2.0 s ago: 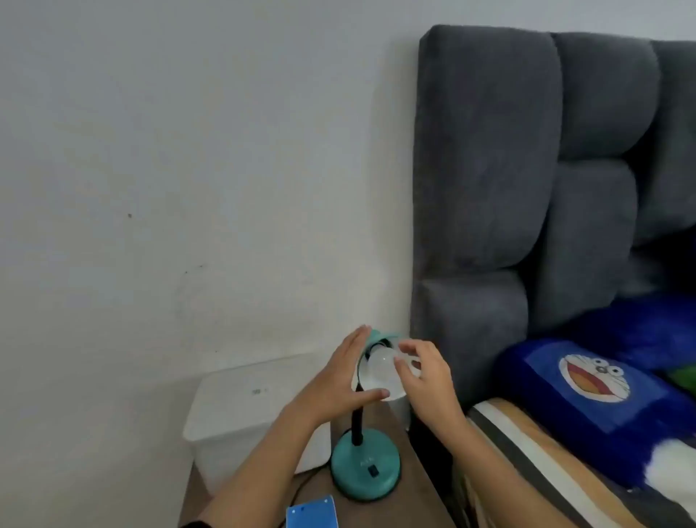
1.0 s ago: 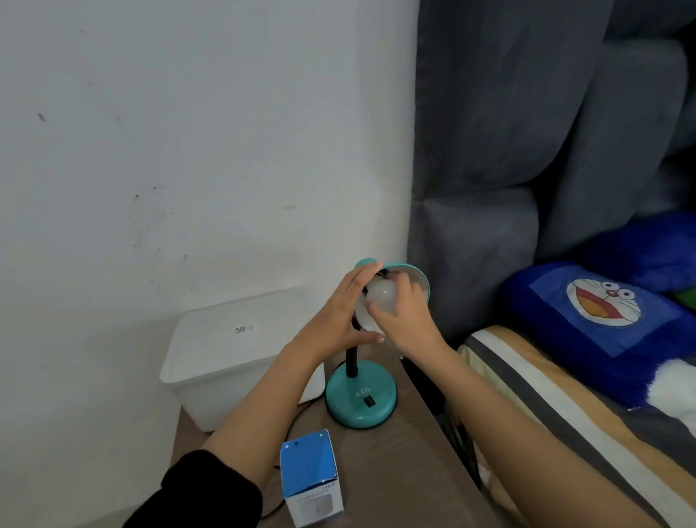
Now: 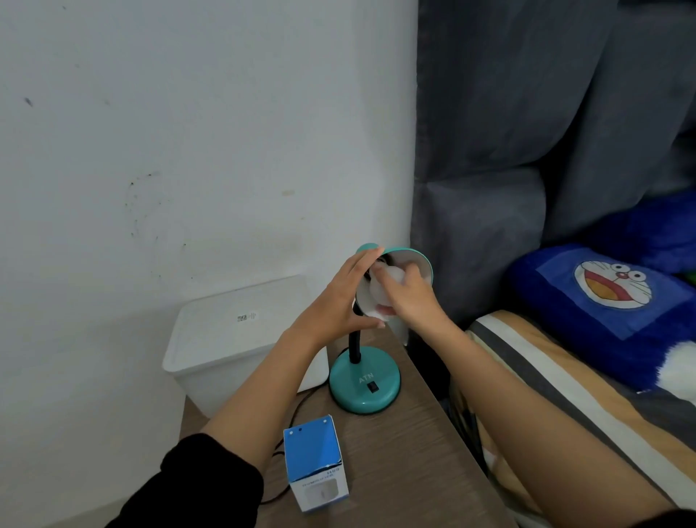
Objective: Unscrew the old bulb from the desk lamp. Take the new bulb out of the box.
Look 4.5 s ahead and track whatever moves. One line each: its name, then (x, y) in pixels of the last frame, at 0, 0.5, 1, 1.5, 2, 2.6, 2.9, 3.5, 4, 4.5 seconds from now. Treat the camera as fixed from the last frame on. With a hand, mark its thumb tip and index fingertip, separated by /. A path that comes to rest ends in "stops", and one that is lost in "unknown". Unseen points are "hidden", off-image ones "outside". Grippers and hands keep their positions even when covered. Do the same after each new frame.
white light bulb: (388, 284) (386, 283) (381, 277) (381, 279) (381, 275) (383, 277) (388, 276) (396, 286) (416, 310) (393, 475)
blue and white bulb box: (315, 463) (315, 463) (315, 463) (315, 463) (315, 463) (315, 463) (315, 463) (315, 463) (315, 463) (315, 481)
left hand: (386, 323)/(379, 248) (385, 325)/(379, 248) (385, 323)/(377, 246) (386, 323)/(377, 245) (384, 323)/(378, 245) (385, 322)/(380, 246) (383, 319)/(380, 245) (384, 319)/(378, 241) (366, 328)/(349, 269) (331, 499)/(299, 411)
right hand: (371, 263)/(388, 264) (368, 258)/(386, 259) (364, 273)/(377, 254) (368, 284)/(373, 255) (366, 270)/(383, 261) (395, 304)/(381, 272) (368, 268)/(389, 258) (387, 301)/(393, 265) (398, 320)/(412, 285) (379, 486)/(391, 449)

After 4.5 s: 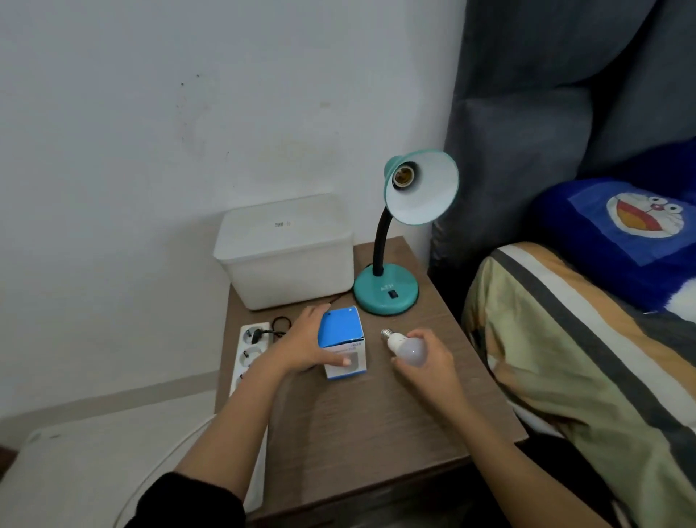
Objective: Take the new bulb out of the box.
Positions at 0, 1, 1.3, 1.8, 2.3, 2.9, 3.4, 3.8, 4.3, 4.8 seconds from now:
white light bulb: (407, 347) (391, 364) stops
white light bulb: hidden hidden (339, 333) (339, 333) (336, 332) (334, 325) (352, 320) (364, 323) (389, 294) (367, 290)
left hand: (353, 363)/(328, 302) (355, 354)/(318, 306) (353, 352)/(318, 302) (354, 350)/(313, 300) (350, 355)/(313, 304) (352, 355)/(312, 303) (350, 353)/(314, 303) (350, 353)/(316, 302) (350, 353)/(313, 303) (352, 355)/(322, 309)
right hand: (393, 361)/(406, 337) (347, 340)/(343, 310) (345, 314)/(341, 302) (344, 282)/(350, 271) (332, 341)/(333, 316) (326, 343)/(320, 311) (340, 337)/(351, 309) (355, 337)/(371, 316) (371, 296)/(379, 288) (344, 292)/(350, 281)

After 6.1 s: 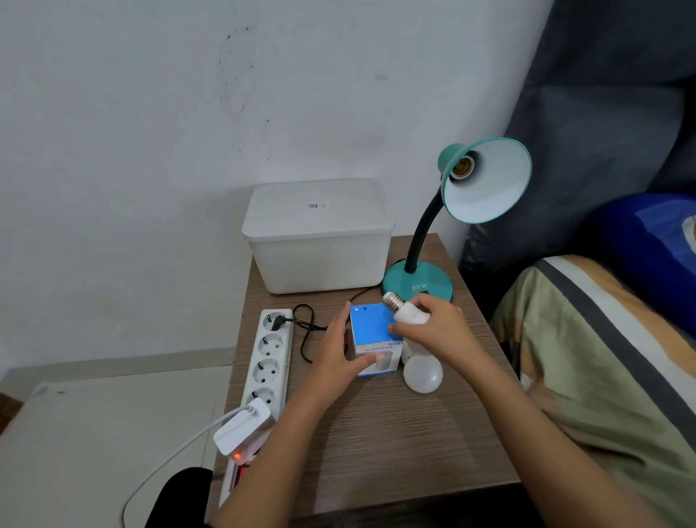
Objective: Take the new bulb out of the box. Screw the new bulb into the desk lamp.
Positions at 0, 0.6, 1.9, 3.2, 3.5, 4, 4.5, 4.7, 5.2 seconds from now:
white light bulb: (410, 318) (499, 246) (473, 180) (483, 173) stops
left hand: (383, 357)/(350, 301) (449, 280)/(418, 201) (468, 220)/(471, 139) stops
right hand: (388, 328)/(400, 315) (476, 241)/(500, 233) (451, 181)/(489, 150) (481, 147)/(493, 164) (478, 156)/(484, 186) (469, 173)/(492, 150) (469, 168)/(487, 167) (487, 156)/(489, 190) (478, 156)/(502, 150)

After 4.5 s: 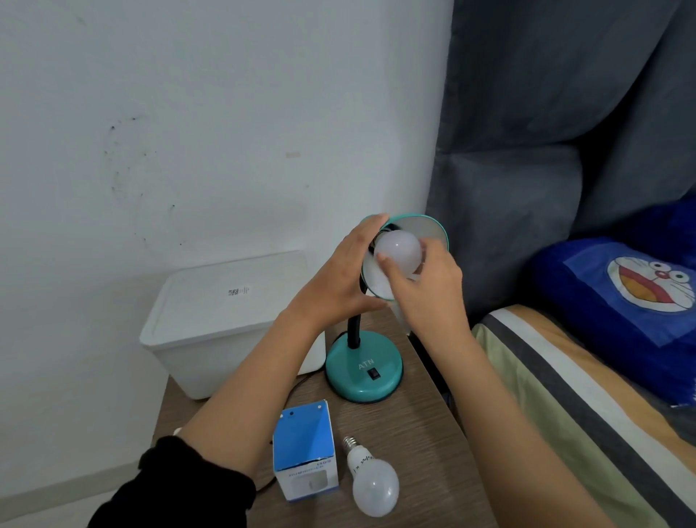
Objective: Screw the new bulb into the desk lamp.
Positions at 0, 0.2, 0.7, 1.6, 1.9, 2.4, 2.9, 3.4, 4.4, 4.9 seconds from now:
left hand: (396, 298)/(382, 216) (398, 298)/(384, 216) (396, 299)/(383, 217) (395, 298)/(380, 217) (399, 298)/(383, 217) (396, 297)/(381, 216) (399, 297)/(383, 216) (399, 297)/(388, 215) (390, 298)/(375, 214) (214, 287)/(193, 258)
right hand: (385, 248)/(407, 242) (401, 234)/(414, 263) (391, 236)/(419, 224) (388, 241)/(412, 248) (384, 240)/(410, 251) (371, 264)/(404, 238) (374, 254)/(409, 220) (378, 250)/(414, 232) (390, 260)/(417, 241) (276, 263)/(298, 244)

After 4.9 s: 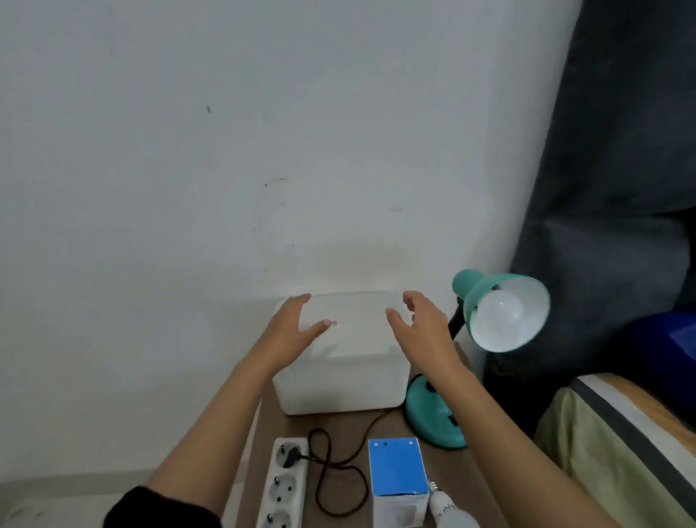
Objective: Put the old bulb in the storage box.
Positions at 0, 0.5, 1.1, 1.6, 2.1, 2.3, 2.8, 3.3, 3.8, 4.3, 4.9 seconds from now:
white light bulb: (450, 513) (450, 513) (450, 513) (450, 513) (450, 513) (450, 513) (450, 513) (470, 500) (469, 478) (380, 342) (356, 341)
white storage box lid: (346, 323) (336, 324) (316, 297) outside outside outside outside outside stops
left hand: (331, 319)/(312, 291) (297, 333)/(284, 317) (251, 308)/(236, 281) outside/(333, 510) outside outside outside outside/(343, 509) (362, 523)/(353, 518) (322, 366)/(314, 367) (324, 340)/(317, 342)
right hand: (388, 305)/(402, 289) (381, 322)/(390, 321) (380, 301)/(412, 277) outside outside outside outside (471, 518)/(484, 479) (454, 485)/(477, 455) (370, 355)/(385, 322) (349, 346)/(361, 332)

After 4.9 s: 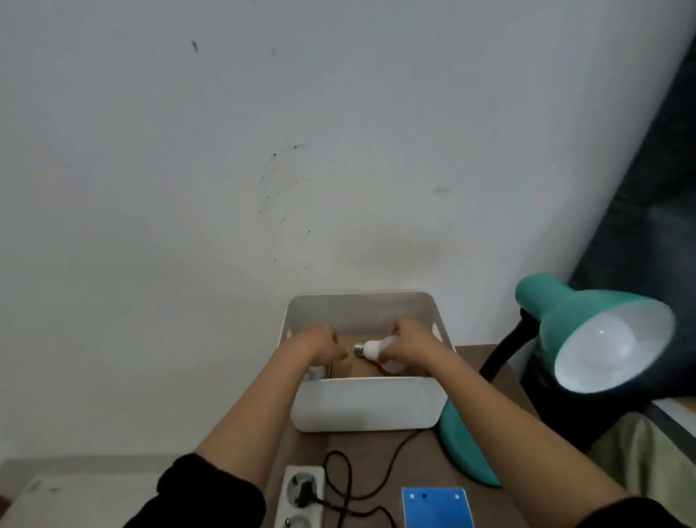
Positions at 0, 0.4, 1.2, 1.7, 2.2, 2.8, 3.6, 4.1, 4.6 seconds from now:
white storage box lid: outside outside outside outside outside (401, 495) (366, 345) (362, 335) (361, 333)
left hand: (345, 348)/(336, 348) (346, 343)/(335, 344) outside outside outside (320, 497)/(266, 437) (317, 346)/(290, 321) (314, 335)/(286, 312) (316, 330)/(287, 308)
right hand: (376, 357)/(389, 340) (380, 346)/(392, 335) outside outside outside (510, 520)/(534, 496) (430, 347)/(446, 330) (426, 337)/(446, 343) (419, 331)/(442, 311)

